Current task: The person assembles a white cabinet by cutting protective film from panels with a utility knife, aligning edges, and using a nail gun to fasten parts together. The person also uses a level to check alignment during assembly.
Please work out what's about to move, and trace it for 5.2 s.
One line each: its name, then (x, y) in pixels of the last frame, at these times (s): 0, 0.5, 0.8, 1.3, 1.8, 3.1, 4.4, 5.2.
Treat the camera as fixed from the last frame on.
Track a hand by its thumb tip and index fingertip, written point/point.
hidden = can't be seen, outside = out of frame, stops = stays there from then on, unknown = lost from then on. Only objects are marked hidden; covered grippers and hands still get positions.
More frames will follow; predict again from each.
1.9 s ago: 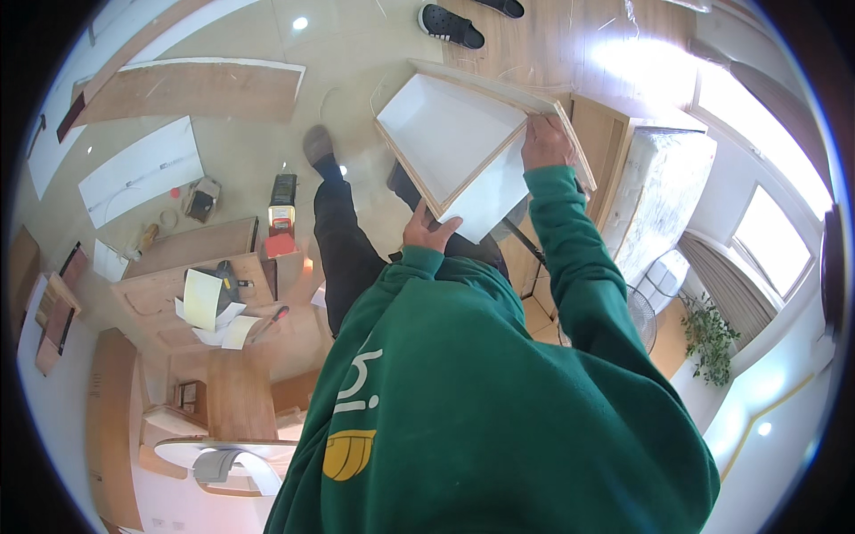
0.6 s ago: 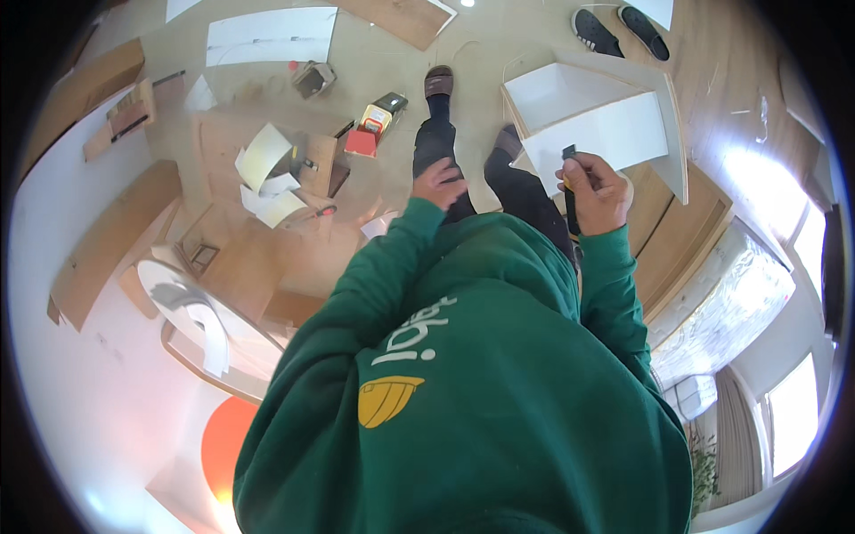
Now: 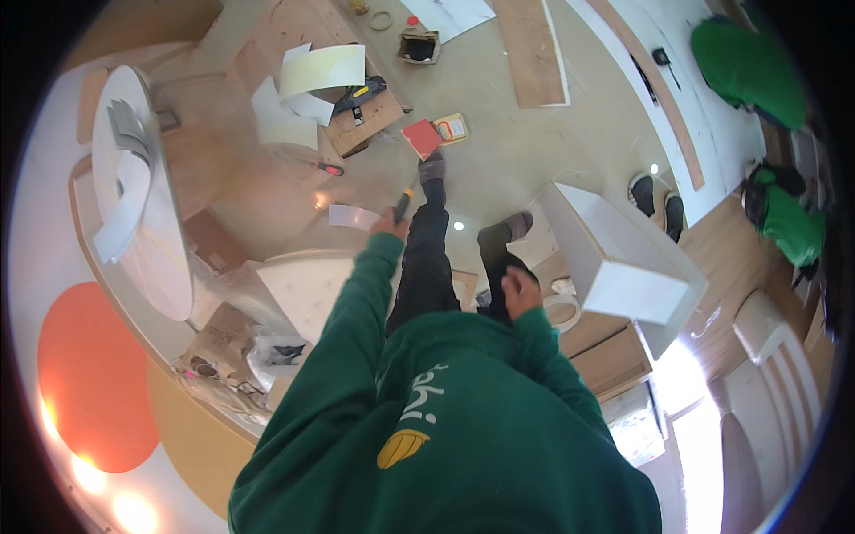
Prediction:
black and yellow utility knife: (402, 206) (364, 127) (348, 137) hidden hidden hidden hidden hidden
metal file with red and black handle: (315, 164) (315, 164) (307, 187) (374, 237) (643, 317) (611, 273) (629, 285) (639, 295)
left hand: (408, 219)/(393, 213) (358, 138)/(347, 122) (314, 179)/(298, 186) (381, 245)/(376, 237) (571, 327)/(570, 310) (593, 284)/(579, 246) (599, 289)/(576, 245) (596, 290)/(572, 252)
right hand: (503, 281)/(510, 266) (491, 305)/(500, 293) (484, 302)/(490, 295) (469, 275)/(476, 258) (620, 314)/(632, 294) (603, 306)/(609, 281) (634, 308)/(629, 292) (642, 320)/(641, 300)

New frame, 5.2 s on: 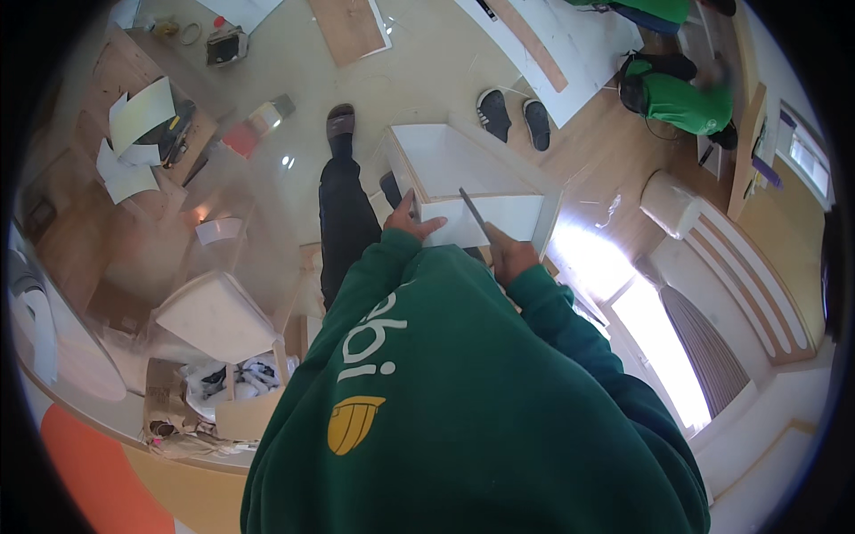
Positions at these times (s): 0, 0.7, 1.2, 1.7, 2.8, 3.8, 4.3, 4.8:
metal file with red and black handle: (481, 224) (484, 221) (512, 198) (531, 177) (529, 196) (547, 201) (552, 214) (520, 217)
left hand: (441, 229)/(410, 197) (444, 223)/(412, 194) (452, 230)/(420, 195) (447, 217)/(451, 187) (500, 211)/(468, 201) (501, 208)/(469, 200) (500, 209)/(468, 202) (493, 206)/(485, 194)
right hand: (496, 247)/(490, 226) (494, 234)/(487, 217) (513, 206)/(506, 194) (537, 195)/(530, 180) (533, 216)/(528, 200) (553, 219)/(548, 204) (559, 232)/(553, 217) (527, 227)/(523, 208)

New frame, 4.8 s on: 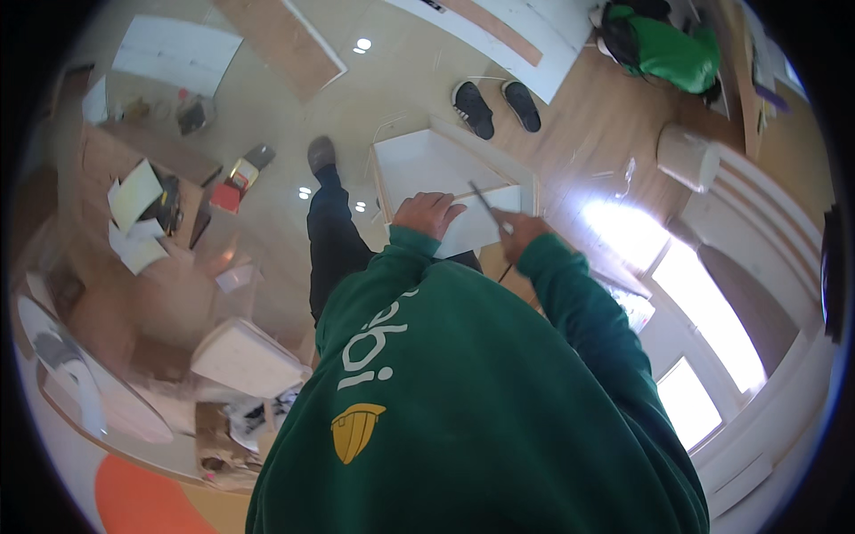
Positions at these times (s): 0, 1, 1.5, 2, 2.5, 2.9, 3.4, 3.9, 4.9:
white wooden drawer: (448, 187) (434, 190) (435, 182) (444, 193) (459, 201) (466, 202) (450, 182) stops
metal file with red and black handle: (493, 215) (407, 349) (446, 344) (436, 358) (512, 317) (499, 224) (484, 199) (485, 195) (506, 207)
left hand: (462, 210)/(451, 200) (459, 161)/(456, 132) (433, 160)/(428, 134) (455, 170)/(458, 149) (441, 192)/(438, 168) (442, 202)/(424, 171) (458, 219)/(423, 211) (463, 226)/(429, 219) (463, 229)/(429, 225)
right hand: (502, 225)/(495, 204) (397, 359)/(396, 357) (438, 350)/(439, 348) (427, 368)/(431, 363) (501, 337)/(517, 317) (502, 257)/(503, 228) (494, 231)/(485, 202) (497, 219)/(489, 196) (513, 225)/(510, 205)

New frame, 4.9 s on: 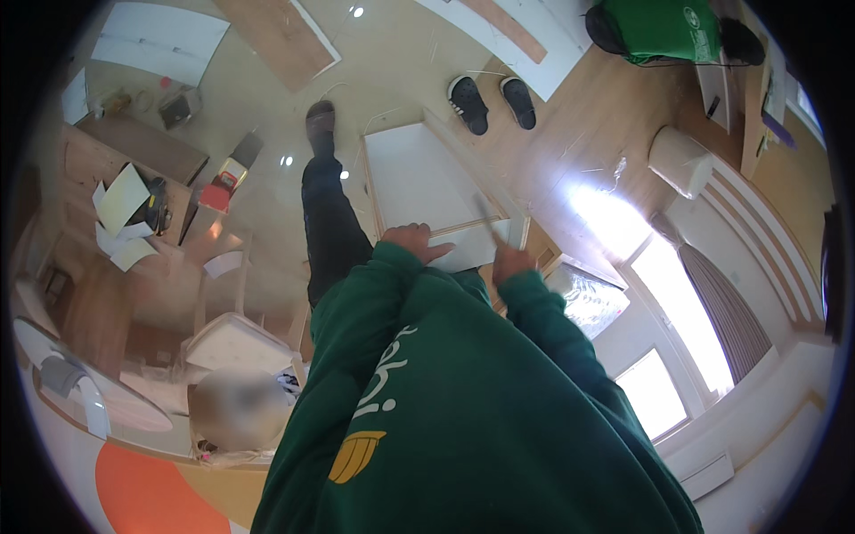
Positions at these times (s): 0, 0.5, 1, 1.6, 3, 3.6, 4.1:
metal file with red and black handle: (493, 230) (502, 220) (479, 247) (474, 244) (493, 238) (535, 307) (518, 291)
left hand: (450, 248)/(418, 240) (449, 248)/(418, 238) (450, 252)/(421, 243) (452, 245)/(420, 236) (447, 243)/(428, 233) (431, 222)/(426, 211) (422, 224)/(426, 203)
right hand: (497, 249)/(497, 227) (501, 242)/(501, 223) (491, 280)/(486, 253) (481, 262)/(477, 242) (500, 263)/(496, 240) (523, 294)/(529, 288) (513, 272)/(523, 271)

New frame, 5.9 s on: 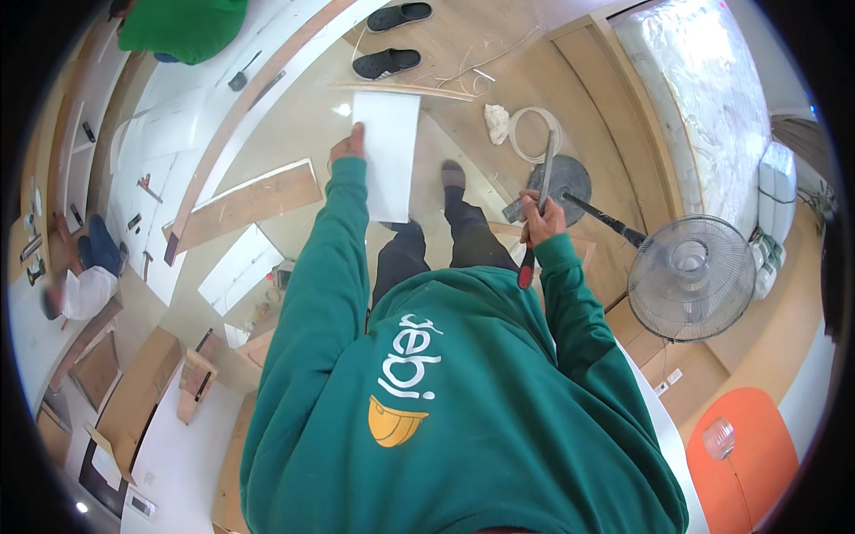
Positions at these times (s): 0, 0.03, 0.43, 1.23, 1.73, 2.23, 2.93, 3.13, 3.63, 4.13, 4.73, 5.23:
white wooden drawer: (389, 144) (384, 145) (344, 151) (369, 101) stops
metal file with red and black handle: (540, 207) (542, 204) (567, 182) (427, 213) (340, 287) (335, 325) (322, 335) stops
curved pale yellow laminate sheet: (299, 341) (299, 341) (299, 341) (299, 341) (299, 341) (299, 341) (309, 345) (322, 356) stops
left hand: (359, 123)/(357, 146) (356, 124)/(357, 148) (313, 173)/(342, 171) (394, 271)/(397, 274) (413, 285)/(412, 295) (414, 283)/(419, 294) (410, 290)/(413, 299) (408, 292)/(411, 300) stops
right hand: (526, 197)/(522, 197) (531, 198)/(527, 198) (563, 192)/(566, 189) (437, 223)/(428, 212) (344, 289)/(341, 290) (339, 331)/(339, 332) (297, 326)/(296, 319) (323, 331)/(322, 328) (325, 323)/(326, 321) (313, 316)/(314, 321) (282, 341)/(279, 345) (278, 339)/(276, 342)

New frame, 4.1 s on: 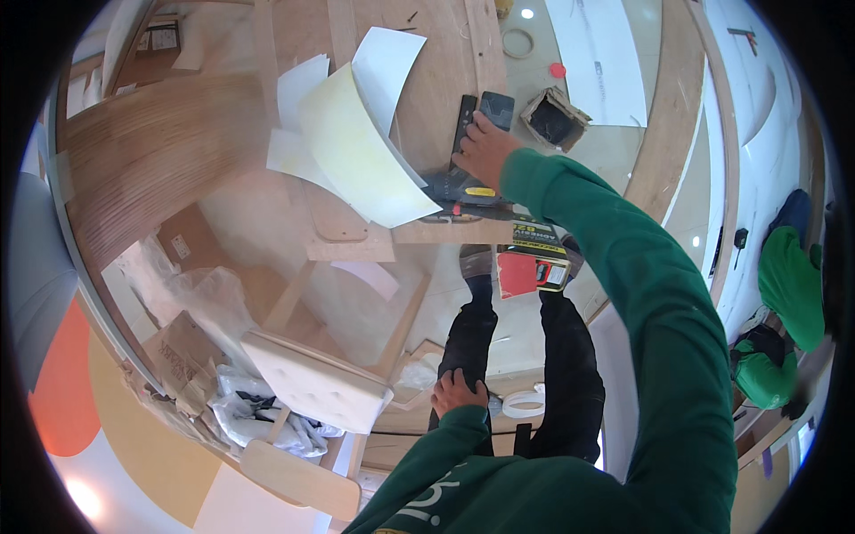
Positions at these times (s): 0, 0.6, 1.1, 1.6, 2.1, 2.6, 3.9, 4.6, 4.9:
gray and yellow cordless drill: (478, 184) (478, 184) (478, 184) (478, 184) (478, 184) (478, 184) (479, 184) (569, 394) (566, 392)
small black screws: (410, 23) (410, 23) (411, 20) (407, 5) (430, 32) (464, 78) hidden hidden hidden
left hand: (478, 385)/(458, 373) (480, 386)/(456, 373) (479, 384)/(455, 370) (479, 382)/(455, 369) (477, 380)/(454, 368) (477, 382)/(455, 368) (480, 389)/(460, 376) (492, 351)/(485, 347) (451, 156)/(431, 144)
right hand: (480, 171)/(459, 156) (419, 22)/(408, 7) (428, 15)/(420, 4) (408, 4)/outside outside/(394, 3) (453, 91)/(450, 84) (491, 158)/(469, 155) (573, 416)/(586, 390) (570, 412)/(587, 387)

